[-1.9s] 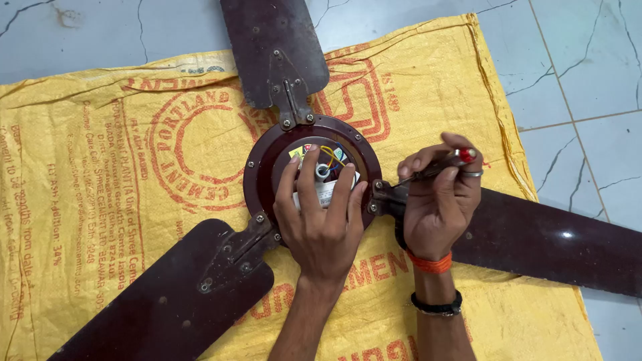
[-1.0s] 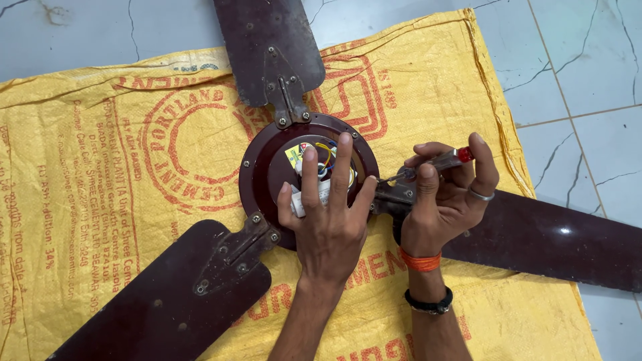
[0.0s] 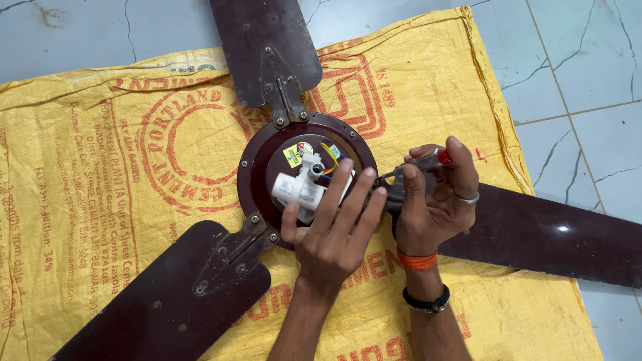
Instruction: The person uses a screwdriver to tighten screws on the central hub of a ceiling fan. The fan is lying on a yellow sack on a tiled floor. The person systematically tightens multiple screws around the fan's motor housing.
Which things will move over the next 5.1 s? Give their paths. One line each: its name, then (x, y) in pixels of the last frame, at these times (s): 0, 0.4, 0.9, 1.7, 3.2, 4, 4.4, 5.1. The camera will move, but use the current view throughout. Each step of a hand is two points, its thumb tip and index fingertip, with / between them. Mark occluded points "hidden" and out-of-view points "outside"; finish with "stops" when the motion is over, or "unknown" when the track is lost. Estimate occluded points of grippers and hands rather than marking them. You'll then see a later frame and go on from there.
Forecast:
white fan capacitor and shaft assembly: (299, 190) (289, 176) stops
left hand: (373, 194)/(383, 194) (374, 193)/(364, 184) (374, 192)/(365, 183) (374, 195)/(366, 185) (356, 195)/(366, 183) stops
right hand: (407, 163)/(451, 141) (405, 165)/(446, 143) (404, 165)/(447, 142) (399, 166)/(434, 143) (410, 167)/(446, 144) (401, 169)/(445, 142) (417, 172)/(449, 145) (400, 172)/(440, 151)

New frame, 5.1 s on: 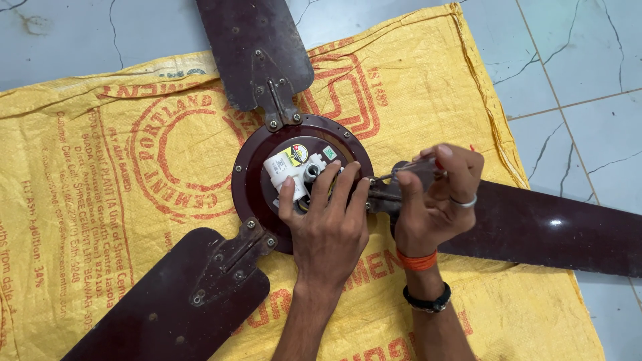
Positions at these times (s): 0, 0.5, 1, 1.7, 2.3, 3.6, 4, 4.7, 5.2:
clear screwdriver with red cap: (413, 168) (412, 168) (413, 168) (415, 165) (415, 168) (420, 164) (413, 166) (412, 163) (443, 164)
right hand: (398, 172)/(437, 150) (392, 172)/(436, 149) (389, 173)/(433, 152) (405, 166)/(448, 142) (404, 166)/(449, 141) (416, 166)/(455, 140) (396, 165)/(444, 140) (410, 168)/(447, 141) (429, 161)/(463, 136)

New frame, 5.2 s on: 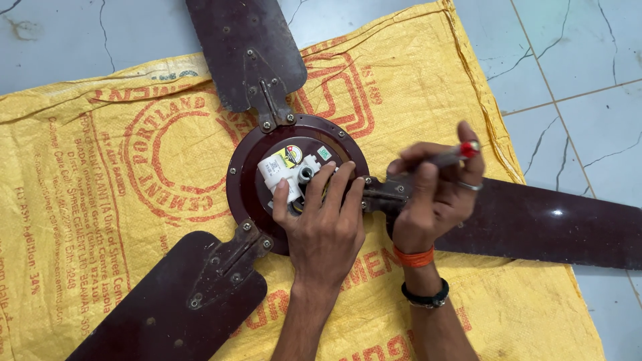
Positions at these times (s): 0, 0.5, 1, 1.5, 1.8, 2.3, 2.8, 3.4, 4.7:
clear screwdriver with red cap: (437, 161) (388, 169) (381, 176) (382, 175) (383, 174) (375, 179) (381, 184) (376, 183) (389, 203)
small metal screw: (367, 180) (367, 182) hidden hidden hidden (361, 187) (361, 188) (358, 191) hidden
white fan capacitor and shaft assembly: (279, 176) (278, 177) (278, 177) (279, 179) (281, 179) (283, 164) (289, 160) stops
left hand: (352, 195)/(359, 184) (354, 195)/(358, 184) (353, 193)/(357, 185) (353, 192)/(358, 183) (337, 198)/(348, 190) (313, 203)/(319, 191) (312, 200)/(317, 184) stops
right hand: (424, 159)/(457, 133) (376, 175)/(379, 165) (370, 184)/(372, 180) (371, 181)/(372, 178) (371, 180)/(377, 177) (364, 181)/(368, 182) (375, 186)/(372, 183) (367, 186)/(367, 182) (387, 205)/(383, 193)

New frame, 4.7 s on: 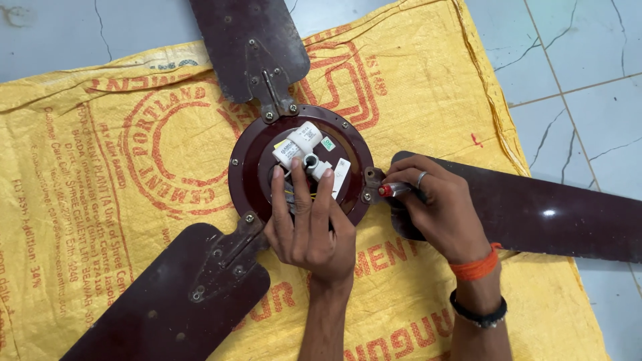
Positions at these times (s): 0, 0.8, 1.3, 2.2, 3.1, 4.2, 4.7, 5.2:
clear screwdriver with red cap: (397, 190) (377, 223) (413, 183) (426, 160) (406, 167) (413, 164) (406, 166) (405, 171)
right hand: (395, 191)/(390, 179) (379, 235)/(381, 224) (395, 188)/(391, 181) (415, 169)/(417, 146) (400, 173)/(427, 139) (405, 174)/(446, 142) (403, 177)/(440, 145) (386, 178)/(435, 144)

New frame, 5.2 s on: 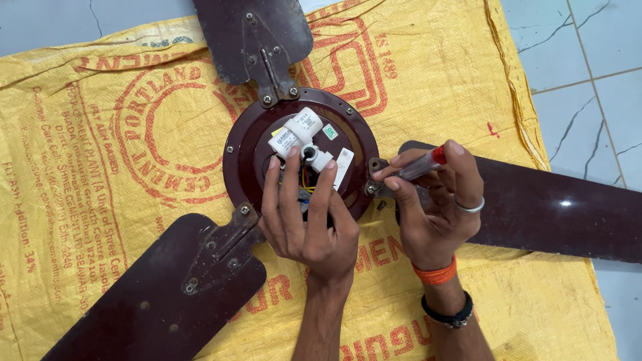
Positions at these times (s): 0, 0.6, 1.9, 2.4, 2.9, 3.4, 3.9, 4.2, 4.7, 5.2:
clear screwdriver with red cap: (414, 168) (425, 174) (412, 180) (412, 181) (414, 182) (414, 184) (416, 180) (420, 179) stops
right hand: (393, 175)/(450, 141) (405, 175)/(466, 152) (400, 180)/(440, 159) (385, 185)/(446, 162) (400, 183)/(443, 167) (387, 189)/(452, 171) (413, 180)/(451, 162) (408, 182)/(458, 159) (407, 175)/(466, 153) (403, 178)/(463, 153)

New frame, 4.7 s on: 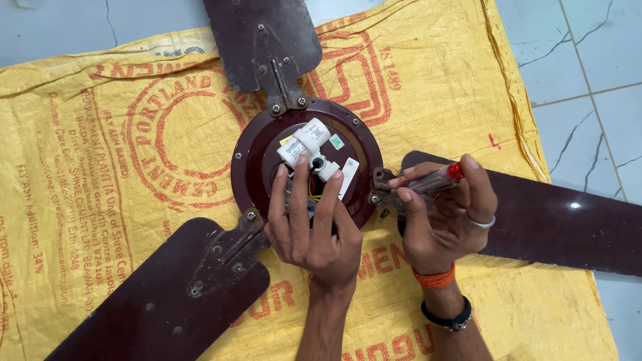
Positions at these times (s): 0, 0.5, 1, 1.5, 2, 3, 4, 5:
clear screwdriver with red cap: (427, 183) (423, 185) (423, 186) (422, 185) (422, 185) (407, 190) stops
right hand: (407, 184)/(465, 163) (404, 186)/(462, 163) (404, 186)/(461, 166) (405, 186)/(459, 166) (404, 187)/(455, 165) (391, 192)/(424, 170) (414, 197)/(422, 179) (430, 187)/(429, 169)

